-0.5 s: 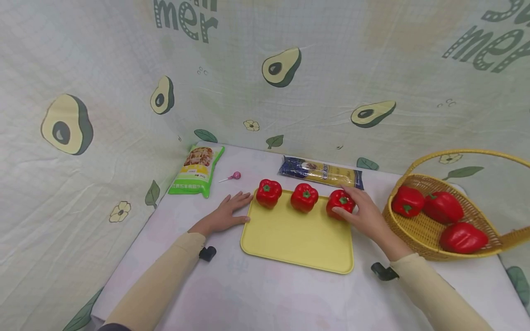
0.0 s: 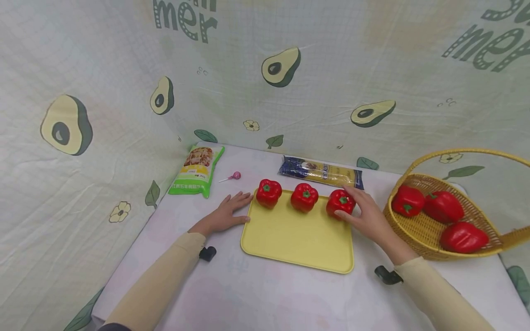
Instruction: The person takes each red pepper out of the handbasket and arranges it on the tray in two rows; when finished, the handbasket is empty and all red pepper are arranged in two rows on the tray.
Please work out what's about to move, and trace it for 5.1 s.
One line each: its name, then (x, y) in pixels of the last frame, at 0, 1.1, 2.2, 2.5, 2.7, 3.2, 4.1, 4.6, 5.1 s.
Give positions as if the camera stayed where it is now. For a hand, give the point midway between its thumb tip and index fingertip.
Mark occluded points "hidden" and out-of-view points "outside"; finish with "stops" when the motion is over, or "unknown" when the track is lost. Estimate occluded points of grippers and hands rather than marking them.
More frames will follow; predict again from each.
right hand: (342, 200) (363, 202) (408, 195) (412, 192) (414, 190) (412, 193) (411, 195) (419, 188) (421, 188)

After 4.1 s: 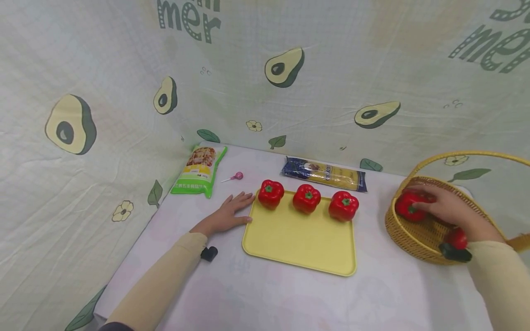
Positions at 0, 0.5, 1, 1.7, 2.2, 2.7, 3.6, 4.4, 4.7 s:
red bell pepper: (412, 206) (415, 203) (415, 201) (419, 195) (418, 195) (417, 199) hidden (421, 198) (422, 199)
right hand: (415, 198) (424, 191) (426, 190) (421, 193) stops

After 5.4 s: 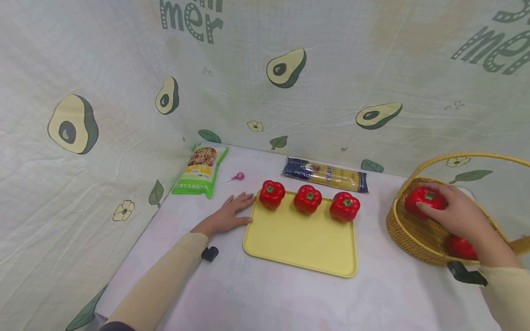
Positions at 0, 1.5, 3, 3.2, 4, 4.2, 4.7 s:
red bell pepper: (425, 202) (418, 213) (363, 228) (354, 230) (325, 230) (318, 230) (303, 227)
right hand: (428, 197) (422, 210) (362, 230) (354, 231) (323, 233) (315, 232) (300, 230)

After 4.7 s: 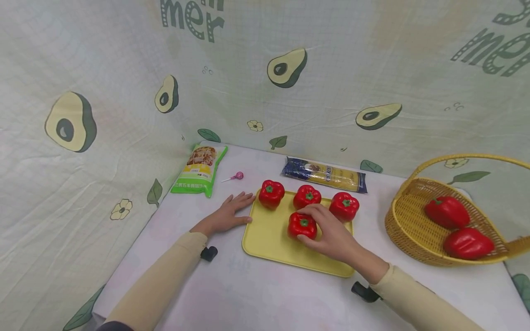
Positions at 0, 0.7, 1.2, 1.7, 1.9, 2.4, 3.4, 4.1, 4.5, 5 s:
red bell pepper: (302, 227) (279, 222) (269, 224) stops
right hand: (299, 230) (275, 225) (266, 225) (264, 225) (264, 225) (270, 224) (294, 224) (316, 222) (329, 220) (351, 217)

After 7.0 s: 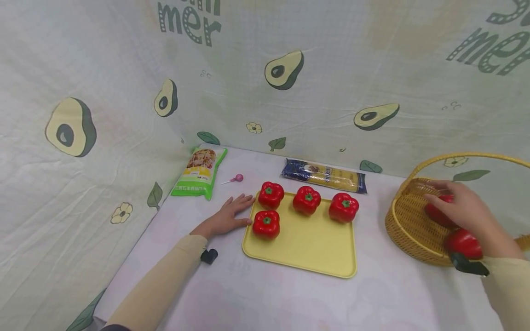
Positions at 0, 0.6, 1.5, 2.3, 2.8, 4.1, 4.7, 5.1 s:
red bell pepper: (443, 211) (444, 211) (440, 209) (434, 203) (434, 205) (433, 205) (431, 209) (430, 211)
right hand: (436, 191) (443, 194) (443, 201) (443, 195) (440, 197) (439, 197) (433, 202) (433, 204)

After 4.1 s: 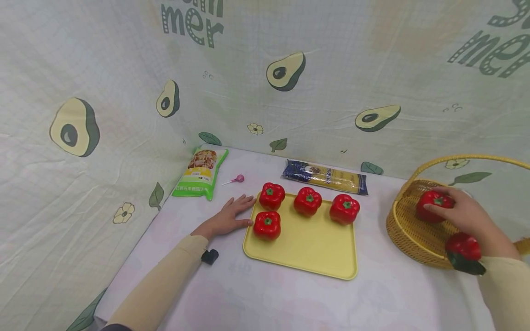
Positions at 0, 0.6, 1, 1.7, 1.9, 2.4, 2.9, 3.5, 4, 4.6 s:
red bell pepper: (435, 207) (432, 211) (431, 213) (427, 215) (426, 215) (416, 219) (399, 225) (379, 234) (360, 235) (338, 238)
right hand: (440, 199) (434, 204) (434, 206) (431, 208) (430, 209) (419, 214) (400, 222) (377, 231) (359, 233) (334, 237)

